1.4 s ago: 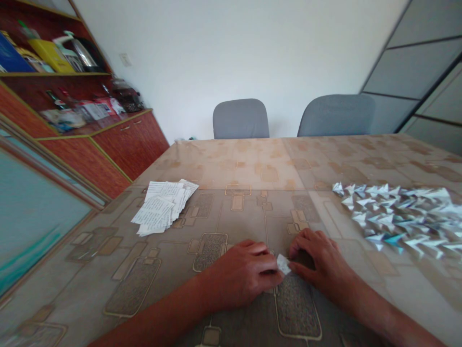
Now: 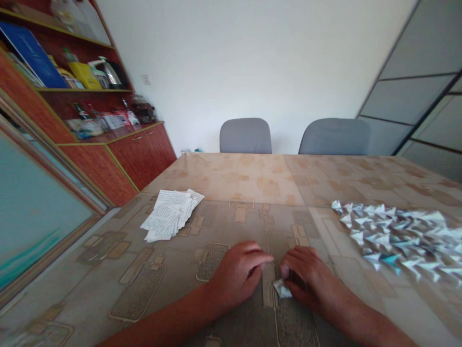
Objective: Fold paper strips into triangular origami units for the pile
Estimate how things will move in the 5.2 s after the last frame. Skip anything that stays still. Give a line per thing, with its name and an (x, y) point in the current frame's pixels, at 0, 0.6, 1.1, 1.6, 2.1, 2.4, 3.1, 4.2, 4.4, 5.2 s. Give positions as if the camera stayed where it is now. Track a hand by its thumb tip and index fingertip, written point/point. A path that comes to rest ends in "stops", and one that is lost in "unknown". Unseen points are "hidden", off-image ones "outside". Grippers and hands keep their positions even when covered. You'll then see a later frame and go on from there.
small folded printed paper: (282, 288) (288, 272) (281, 267) (284, 271) (284, 274) (281, 273) (287, 285) stops
left hand: (263, 263)/(274, 264) (262, 261)/(273, 255) (279, 270)/(278, 276) (279, 273)/(282, 284) (280, 273)/(277, 281) (278, 270)/(273, 278) (282, 298)/(283, 292) (276, 287)/(286, 294) (277, 287)/(287, 294) (269, 290)/(286, 295)
right hand: (291, 279)/(287, 283) (285, 275)/(291, 279) (282, 263)/(288, 270) (286, 262)/(289, 274) (285, 261)/(289, 273) (293, 273)/(280, 268) (292, 294)/(294, 302) (293, 288)/(293, 293) (294, 289)/(296, 297) (295, 280)/(296, 287)

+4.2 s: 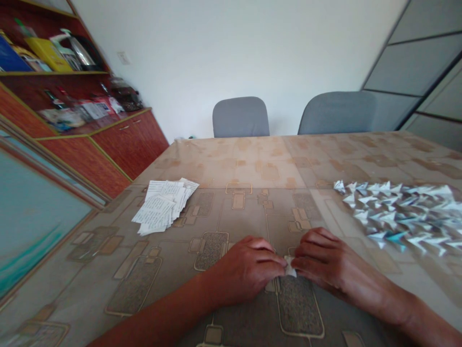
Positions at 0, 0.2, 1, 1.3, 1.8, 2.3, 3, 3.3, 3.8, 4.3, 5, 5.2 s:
left hand: (277, 272)/(288, 278) (278, 272)/(288, 278) (270, 275)/(287, 278) (270, 278)/(287, 280) (272, 279)/(285, 281) (268, 275)/(287, 277) (272, 278)/(290, 278) (277, 280)/(287, 278) (277, 277)/(286, 280) stops
right hand: (294, 272)/(295, 276) (296, 273)/(298, 280) (296, 262)/(297, 270) (297, 263)/(296, 269) (299, 262)/(295, 262) (294, 262)/(292, 267) (294, 261)/(291, 266) (293, 261)/(292, 267) (294, 258)/(293, 265) (305, 264)/(293, 259) (291, 259)/(288, 255) (293, 260)/(292, 262)

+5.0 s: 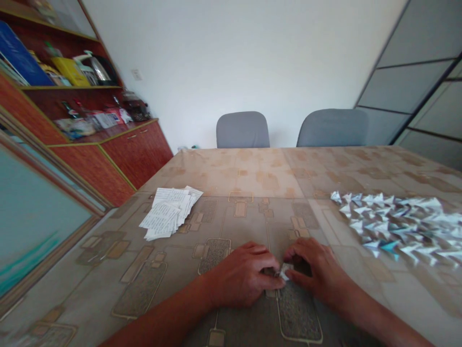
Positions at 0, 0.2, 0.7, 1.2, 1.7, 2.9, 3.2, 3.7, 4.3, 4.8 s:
small folded printed paper: (285, 272) (285, 273) (280, 265) (281, 266) (277, 280) (281, 278) (279, 278) (278, 277) stops
left hand: (274, 284)/(283, 287) (275, 281)/(284, 282) (273, 258)/(275, 267) (277, 256)/(273, 260) (274, 267)/(273, 271) (276, 285)/(274, 285) (272, 288)/(278, 287) (277, 293)/(279, 287) (273, 292)/(280, 289) (260, 266)/(269, 269)
right hand: (291, 267)/(288, 263) (293, 268)/(292, 270) (286, 259)/(291, 265) (295, 258)/(293, 267) (286, 284)/(274, 286) (287, 273)/(287, 279) (288, 272)/(285, 278) (288, 273)/(287, 276) (288, 274)/(285, 275) (290, 276)/(282, 272)

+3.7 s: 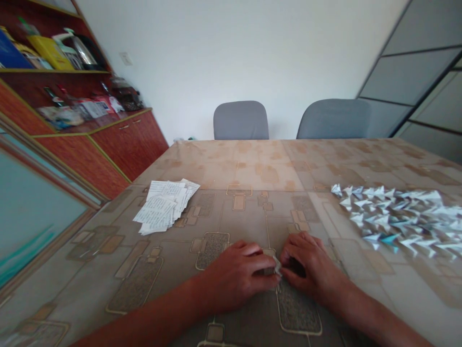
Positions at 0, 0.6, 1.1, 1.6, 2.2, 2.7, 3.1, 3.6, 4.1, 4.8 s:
small folded printed paper: (278, 270) (278, 269) (276, 267) (278, 252) (279, 247) (282, 266) (281, 261) (280, 255) (272, 251) (286, 258)
left hand: (277, 287)/(278, 280) (273, 286)/(280, 282) (259, 259)/(269, 263) (275, 267)/(277, 261) (277, 252)/(279, 262) (277, 268)/(276, 272) (273, 262)/(277, 269) (280, 261)/(281, 261) (272, 239)/(267, 250) (284, 260)/(275, 263)
right hand: (288, 266)/(287, 269) (287, 267)/(285, 267) (289, 269)/(282, 265) (284, 257)/(286, 263) (286, 251)/(288, 258) (280, 258)/(282, 266) (283, 250)/(286, 268) (284, 261)/(288, 271) (289, 250)/(296, 266) (290, 247)/(293, 258)

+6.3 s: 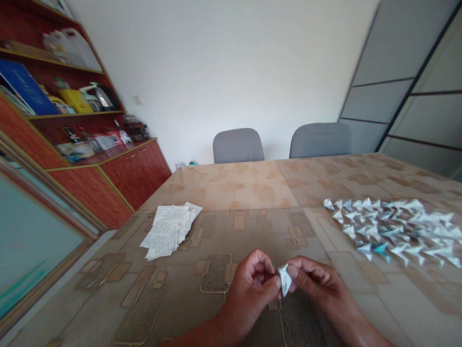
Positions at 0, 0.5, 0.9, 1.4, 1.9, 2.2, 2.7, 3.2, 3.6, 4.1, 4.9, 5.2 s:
small folded printed paper: (284, 279) (286, 278) (282, 267) (281, 269) (279, 272) (279, 272) (278, 270) (277, 271) (279, 272) (284, 277) stops
left hand: (286, 276)/(272, 277) (285, 274)/(284, 277) (282, 268)/(280, 278) (277, 262)/(277, 273) (279, 267)/(274, 272) (278, 266)/(277, 273) (279, 264)/(276, 274) (279, 263)/(275, 279) (280, 265)/(275, 280) (278, 270)/(276, 275) (278, 270)/(284, 271) (283, 275)/(287, 271)
right hand: (289, 267)/(289, 289) (286, 270)/(280, 279) (288, 276)/(282, 268) (287, 276)/(284, 271) (283, 280)/(285, 285) (284, 276)/(286, 282) (288, 268)/(285, 269) (284, 276)/(282, 267) (287, 274)/(281, 269) (292, 274)/(287, 277) (289, 274)/(285, 281) (286, 274)/(280, 275)

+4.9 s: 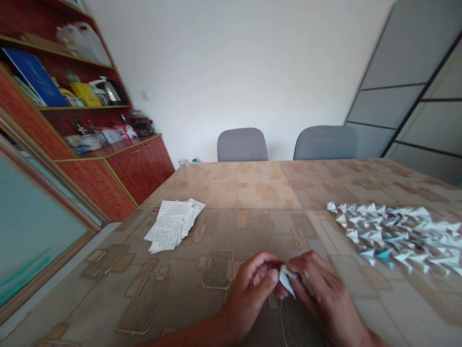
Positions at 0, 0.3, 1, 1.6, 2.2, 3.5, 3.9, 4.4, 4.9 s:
left hand: (281, 269)/(287, 271) (285, 275)/(289, 271) (285, 283)/(284, 265) (277, 284)/(286, 277) (280, 283)/(285, 280) (284, 272)/(287, 282) (282, 270)/(286, 284) (283, 273)/(287, 285) (282, 276)/(283, 285)
right hand: (291, 274)/(288, 281) (288, 273)/(282, 274) (293, 279)/(286, 277) (294, 281)/(291, 286) (288, 287)/(283, 283) (288, 275)/(289, 289) (288, 277)/(288, 287) (287, 274)/(285, 280) (290, 271)/(286, 281)

